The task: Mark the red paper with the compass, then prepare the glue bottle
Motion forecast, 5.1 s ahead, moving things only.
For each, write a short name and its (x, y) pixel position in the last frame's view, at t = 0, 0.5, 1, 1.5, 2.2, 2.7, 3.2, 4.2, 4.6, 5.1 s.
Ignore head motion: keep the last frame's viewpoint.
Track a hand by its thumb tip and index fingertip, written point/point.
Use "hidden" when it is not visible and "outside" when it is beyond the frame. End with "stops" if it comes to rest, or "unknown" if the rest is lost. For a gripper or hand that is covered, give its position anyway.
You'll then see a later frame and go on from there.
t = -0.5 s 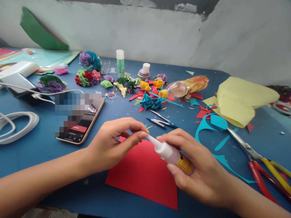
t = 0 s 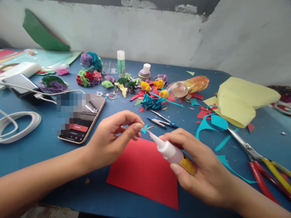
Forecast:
white glue bottle with pointed nozzle and yellow label: (175, 156) (174, 155) (177, 156) (177, 156) (177, 157) (177, 158) (176, 158) (180, 157) (177, 160) (177, 162)
left hand: (141, 126)/(143, 128) (144, 137)/(154, 133) (147, 142)/(152, 148) (150, 150)/(143, 146) (151, 149)/(147, 150) (150, 153)/(153, 147) (148, 149)/(153, 152) (143, 140)/(151, 141) (149, 150)/(158, 153) (149, 151)/(160, 155)
right hand: (172, 161)/(160, 144) (178, 161)/(158, 139) (175, 160)/(161, 141) (169, 160)/(162, 146) (170, 162)/(162, 147) (170, 163)/(163, 147) (168, 161)/(163, 147) (171, 161)/(167, 145) (169, 162)/(163, 148) (168, 163)/(162, 150)

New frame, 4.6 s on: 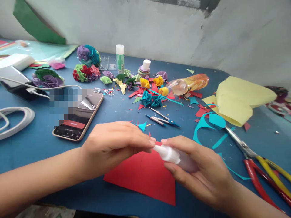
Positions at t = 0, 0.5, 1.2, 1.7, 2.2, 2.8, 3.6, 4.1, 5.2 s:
left hand: (148, 148)/(158, 150) (148, 149)/(160, 153) (140, 129)/(141, 136) (146, 139)/(149, 144) (150, 155)/(144, 155) (141, 136)/(150, 143) (148, 146)/(150, 144) (146, 145)/(158, 147) (145, 149)/(150, 153)

